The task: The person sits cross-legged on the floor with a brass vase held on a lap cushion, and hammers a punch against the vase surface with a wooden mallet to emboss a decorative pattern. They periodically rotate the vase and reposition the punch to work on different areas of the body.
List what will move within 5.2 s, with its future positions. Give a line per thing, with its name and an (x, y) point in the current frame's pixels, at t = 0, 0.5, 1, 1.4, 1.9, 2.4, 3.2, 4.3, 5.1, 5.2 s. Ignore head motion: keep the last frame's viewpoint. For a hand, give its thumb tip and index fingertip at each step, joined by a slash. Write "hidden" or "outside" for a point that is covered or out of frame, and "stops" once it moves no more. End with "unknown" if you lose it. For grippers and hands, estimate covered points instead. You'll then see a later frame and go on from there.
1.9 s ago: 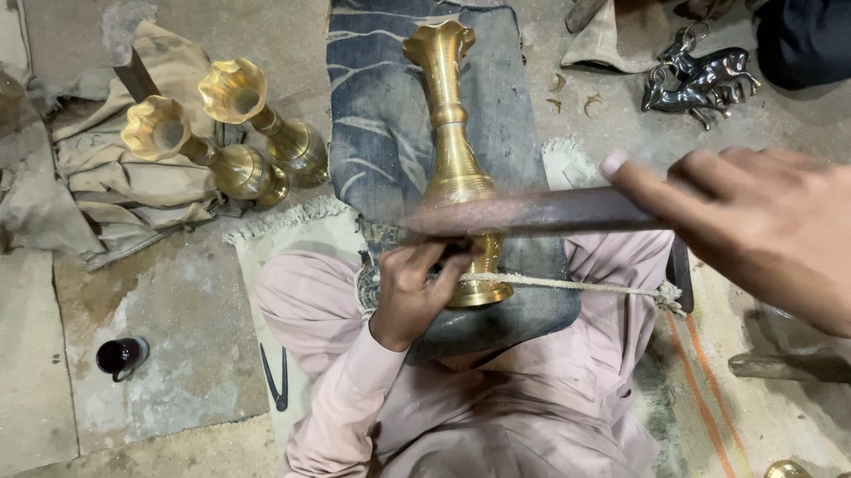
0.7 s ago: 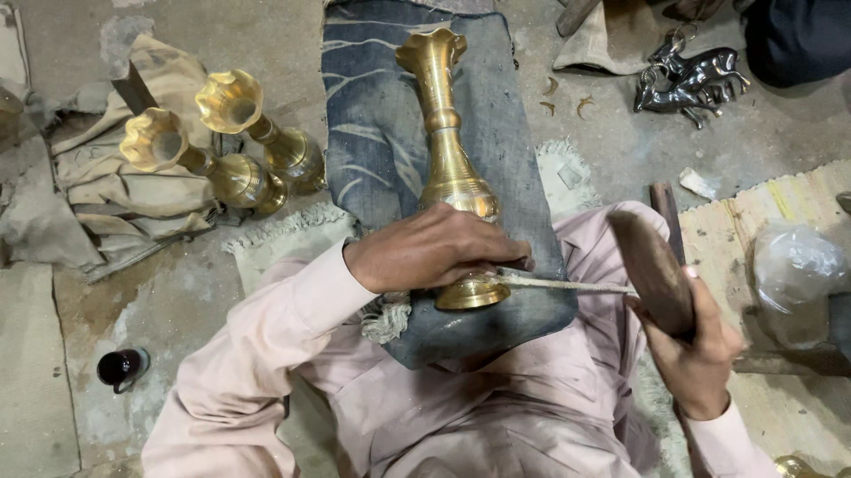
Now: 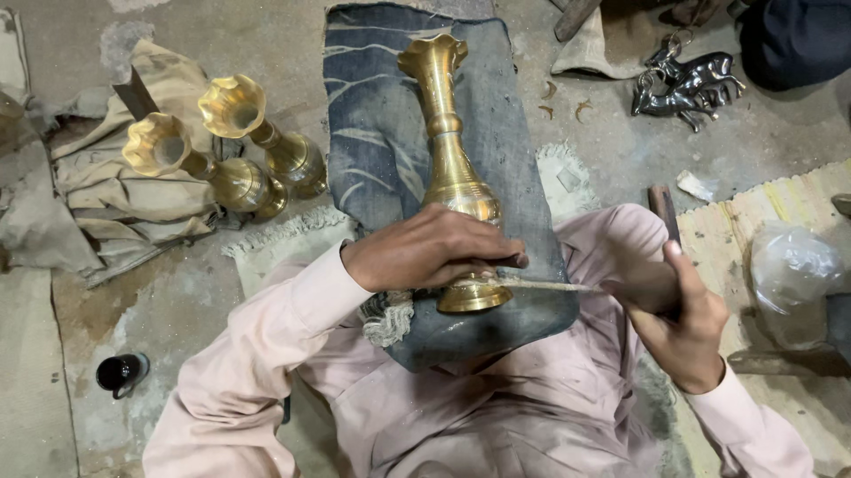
wooden mallet: (645, 281) (657, 250) (516, 221) (418, 202) (486, 223) (636, 212) (650, 172) (628, 199) (751, 162) (645, 233)
metal punch: (512, 260) (494, 249) (429, 269) (428, 265) (463, 228) (504, 186) (515, 194) (522, 207) stops
left hand: (489, 271)/(528, 251) (479, 270)/(502, 238) (453, 258)/(448, 260) (447, 261)/(440, 258) (408, 254)/(379, 238) (510, 216)/(520, 163) (512, 222)/(529, 173) (508, 230)/(537, 191) stops
right hand: (624, 293)/(670, 245) (620, 269)/(635, 212) (613, 226)/(570, 162) (605, 227)/(550, 112) (638, 225)/(564, 153) (605, 283)/(631, 267) (619, 237)/(650, 181) (610, 251)/(655, 193) (632, 244)/(681, 228) (622, 258)/(658, 223)

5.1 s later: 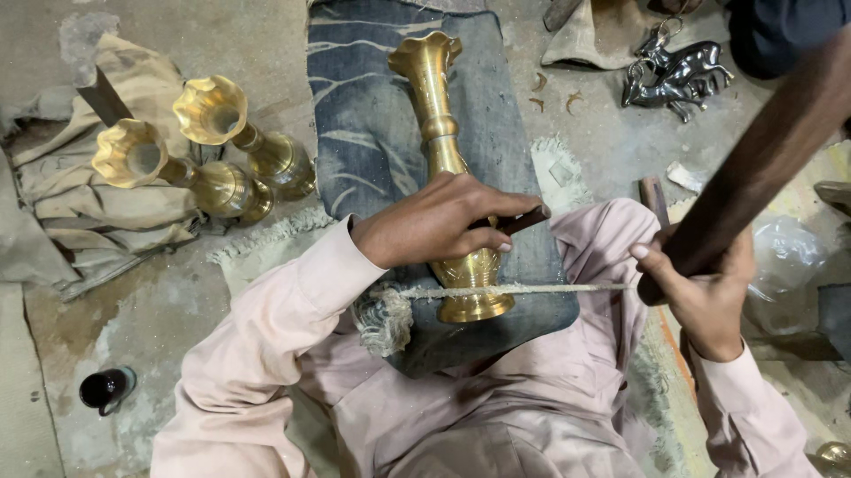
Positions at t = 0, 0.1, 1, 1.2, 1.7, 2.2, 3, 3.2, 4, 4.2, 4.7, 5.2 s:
wooden mallet: (758, 166) (649, 238) (603, 247) (597, 251) (650, 234) (741, 210) (691, 234) (632, 261) (635, 149) (583, 164) (548, 171) (572, 175)
metal punch: (524, 220) (526, 223) (521, 234) (523, 233) (519, 237) (517, 238) (506, 242) (505, 244) (464, 230) (443, 223) (448, 229) (453, 229)
left hand: (510, 246)/(542, 203) (513, 249)/(548, 206) (504, 259)/(537, 230) (502, 262)/(531, 233) (503, 262)/(542, 222) (500, 261)/(538, 223) (492, 267)/(528, 234) (489, 267)/(516, 238) (462, 253)/(467, 226) (460, 249)/(453, 218) (460, 250)/(454, 231) (460, 256)/(458, 222)
right hand: (636, 249)/(685, 232) (625, 262)/(662, 228) (620, 278)/(680, 236) (614, 284)/(652, 247) (615, 280)/(653, 247) (618, 279)/(659, 235) (624, 275)/(654, 255) (622, 278)/(648, 251) (687, 221)/(721, 121) (682, 211)/(664, 125) (644, 194)/(607, 125) (622, 219)/(602, 136)

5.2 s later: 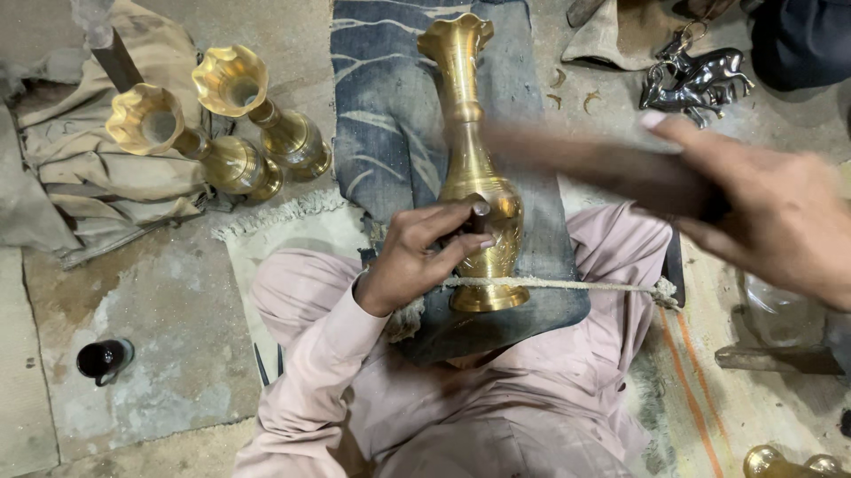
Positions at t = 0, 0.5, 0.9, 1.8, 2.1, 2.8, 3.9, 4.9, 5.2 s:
wooden mallet: (605, 167) (644, 111) (562, 208) (597, 191) (543, 218) (687, 205) (660, 236) (641, 209) (661, 195)
metal punch: (479, 215) (487, 222) (480, 235) (479, 240) (470, 255) (449, 290) hidden (531, 124) (557, 143)
brass vase: (469, 169) (469, 169) (469, 169) (469, 169) (469, 169) (469, 169) (490, 177) (483, 185) (477, 202)
left hand: (484, 243)/(484, 209) (485, 245)/(488, 214) (484, 252)/(488, 222) (481, 258)/(483, 236) (483, 263)/(485, 229) (465, 293)/(461, 286) (495, 323)/(536, 287) (532, 156)/(527, 135) (545, 175)/(576, 141)
right hand: (653, 215)/(642, 129) (660, 217)/(648, 147) (676, 220)/(659, 151) (667, 220)/(639, 157) (652, 216)/(623, 160) (645, 280)/(681, 237) (620, 301)/(663, 259) (630, 278)/(655, 238) (646, 268)/(675, 233)

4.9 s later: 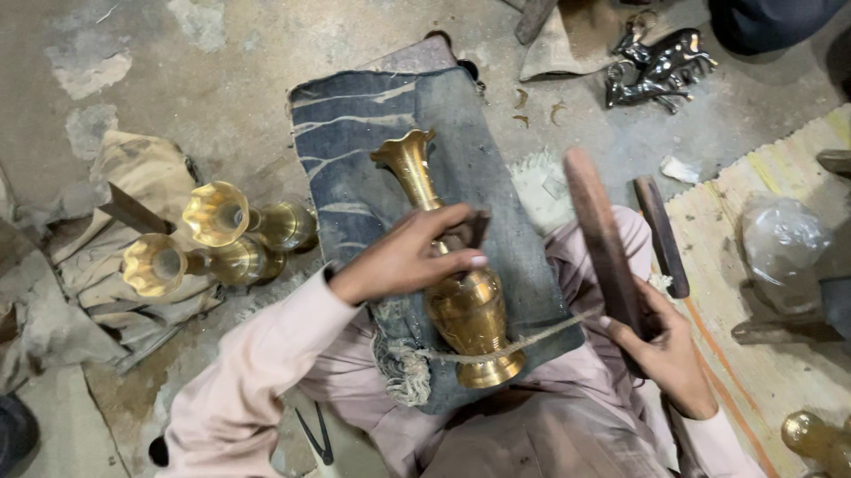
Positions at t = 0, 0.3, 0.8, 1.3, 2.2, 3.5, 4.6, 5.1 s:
wooden mallet: (606, 252) (623, 237) (597, 252) (663, 244) (582, 269) (603, 188) (567, 188) (574, 146)
metal punch: (476, 231) (504, 239) (510, 254) (508, 264) (501, 262) (477, 250) (455, 255) (454, 256)
left hand: (482, 263)/(475, 239) (498, 273)/(521, 232) (491, 284)/(536, 241) (487, 288)/(530, 253) (487, 292)/(515, 249) (473, 282)/(481, 234) (463, 283)/(457, 237) (461, 283)/(456, 240)
right hand: (607, 322)/(625, 277) (619, 311)/(642, 270) (618, 317)/(637, 270) (632, 314)/(678, 274) (617, 318)/(627, 276) (623, 277)/(647, 213) (640, 249)/(642, 172) (605, 236)/(615, 188)

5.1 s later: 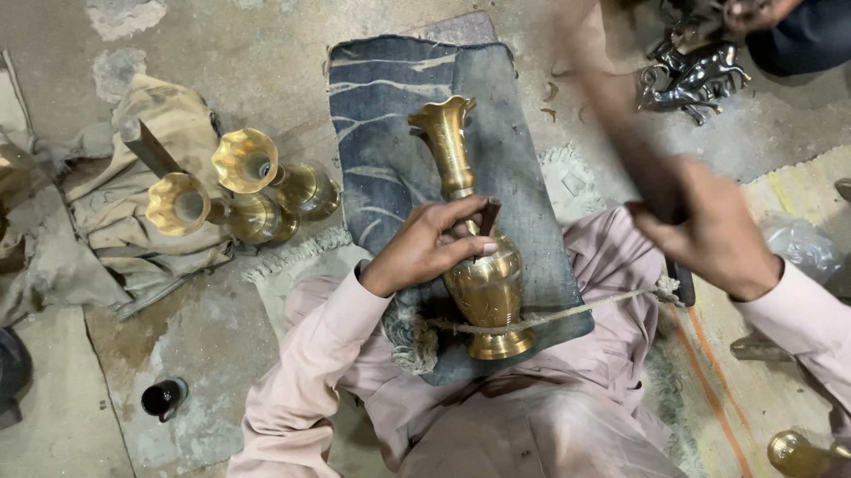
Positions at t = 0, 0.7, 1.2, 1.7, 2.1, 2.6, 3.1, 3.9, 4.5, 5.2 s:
wooden mallet: (622, 119) (621, 132) (559, 193) (560, 203) (604, 144) (566, 107) (550, 156) (528, 129) (557, 150) (549, 136)
metal punch: (488, 219) (481, 224) (480, 226) (474, 227) (462, 227) (458, 227) (461, 227) (477, 216) (482, 210) (492, 218)
left hand: (493, 244)/(490, 204) (485, 249)/(483, 211) (486, 252)/(485, 216) (484, 246)/(481, 210) (485, 233)/(471, 218) (483, 232)/(466, 226) (489, 232)/(469, 239) (498, 230)/(486, 224) (505, 224)/(490, 218) (512, 234)/(495, 226)
right hand: (641, 214)/(660, 164) (642, 196)/(675, 144) (640, 220)/(628, 174) (645, 236)/(625, 177) (653, 244)/(656, 195) (637, 213)/(647, 133) (659, 129)/(583, 79) (656, 155)/(609, 80) (665, 143)/(661, 101) (652, 171)/(659, 128)

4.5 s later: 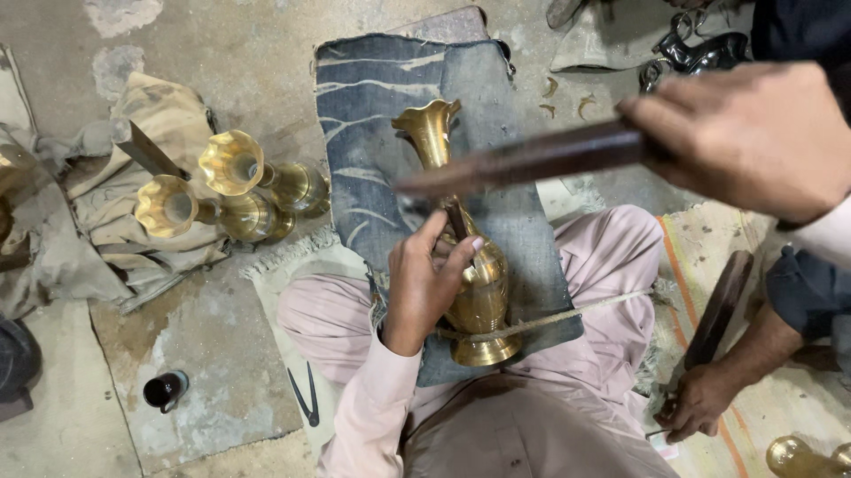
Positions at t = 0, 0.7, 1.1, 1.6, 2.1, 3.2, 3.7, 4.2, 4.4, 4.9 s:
wooden mallet: (532, 159) (526, 144) (536, 138) (572, 148) (589, 144) (567, 205) (571, 223) (551, 242) (579, 213) (562, 182)
metal punch: (456, 220) (466, 229) (470, 230) (473, 234) (482, 249) (491, 271) (491, 276) (483, 289) (484, 278) (481, 282)
left hand: (479, 235)/(464, 228) (484, 246)/(468, 237) (488, 247)/(470, 238) (492, 251)/(476, 235) (498, 263)/(483, 238) (502, 276)/(493, 261) (503, 280)/(493, 272) (500, 281)/(493, 264) (497, 283)/(486, 268) (495, 286)/(485, 272)
right hand: (642, 154)/(637, 111) (630, 182)/(638, 137) (636, 184)/(626, 120) (656, 190)/(651, 134) (652, 201)/(653, 142) (649, 221)/(647, 179) (662, 236)/(654, 177) (664, 219)/(636, 187) (663, 239)/(655, 191) (673, 234)/(673, 171)

